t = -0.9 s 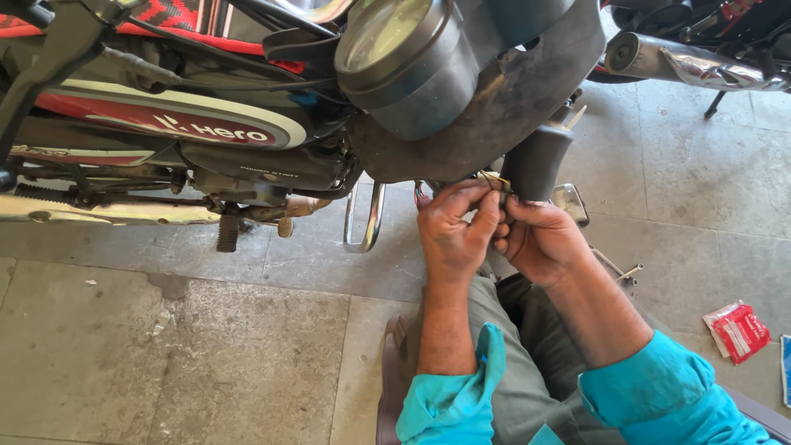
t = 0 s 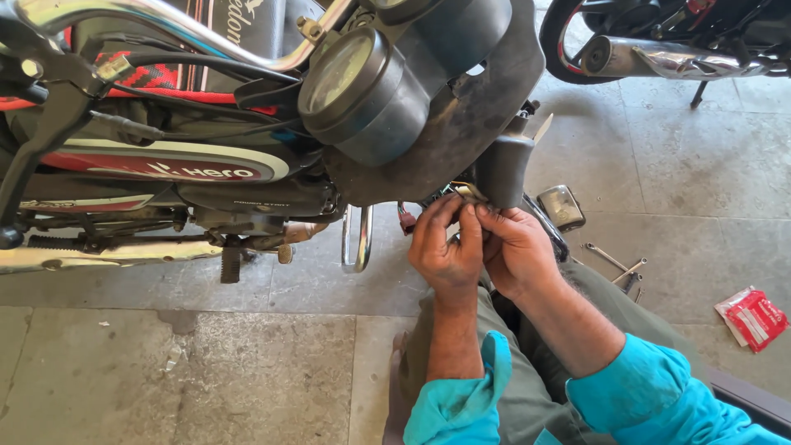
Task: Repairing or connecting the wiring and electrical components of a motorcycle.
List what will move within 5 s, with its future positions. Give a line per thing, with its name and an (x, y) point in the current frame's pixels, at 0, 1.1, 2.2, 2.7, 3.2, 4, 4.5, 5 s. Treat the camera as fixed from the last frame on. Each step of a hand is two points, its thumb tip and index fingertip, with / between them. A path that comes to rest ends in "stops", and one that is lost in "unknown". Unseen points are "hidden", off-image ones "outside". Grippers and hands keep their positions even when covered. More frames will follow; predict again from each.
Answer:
motorcycle steering assembly (handlebar, gauges, fork and wheel): (426, 111) (426, 111) (426, 111) (426, 111) (426, 111) (426, 111) (426, 111) (432, 179)
bundle of coloured wires with connectors: (462, 193) (460, 204) (501, 186) (489, 190) (492, 199) (483, 190) stops
left hand: (466, 205)/(457, 197) (370, 231)/(353, 221) (492, 222)/(496, 222) (459, 187)/(428, 160) (414, 188)/(429, 181) (438, 187)/(441, 179) (442, 180)/(436, 173) (453, 169)/(450, 172)
right hand: (486, 207)/(477, 207) (519, 207)/(515, 217) (549, 206)/(540, 206) (559, 206)/(554, 209) (549, 217)/(549, 225) (553, 210)/(542, 217) (510, 252)/(528, 223) (510, 247)/(527, 198)

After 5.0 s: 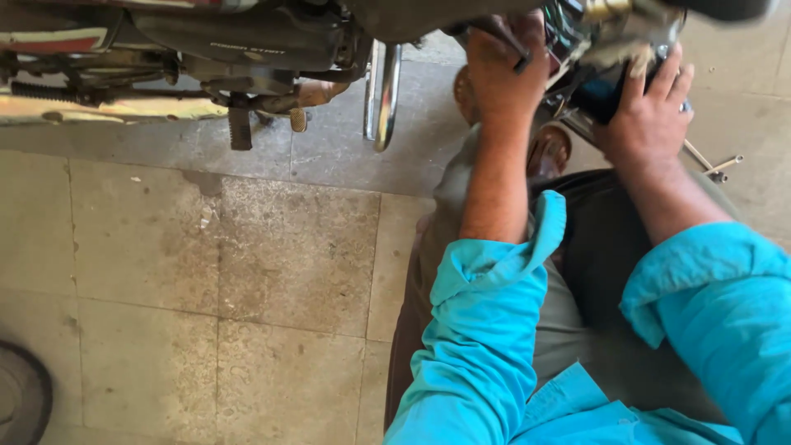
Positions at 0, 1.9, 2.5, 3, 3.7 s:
motorcycle steering assembly (handlebar, gauges, fork and wheel): (494, 15) outside outside outside outside
left hand: outside/(529, 6) outside outside outside (299, 2)/outside
right hand: (594, 127)/(643, 56) (484, 20)/outside outside outside/(601, 16) (533, 52)/(565, 34)

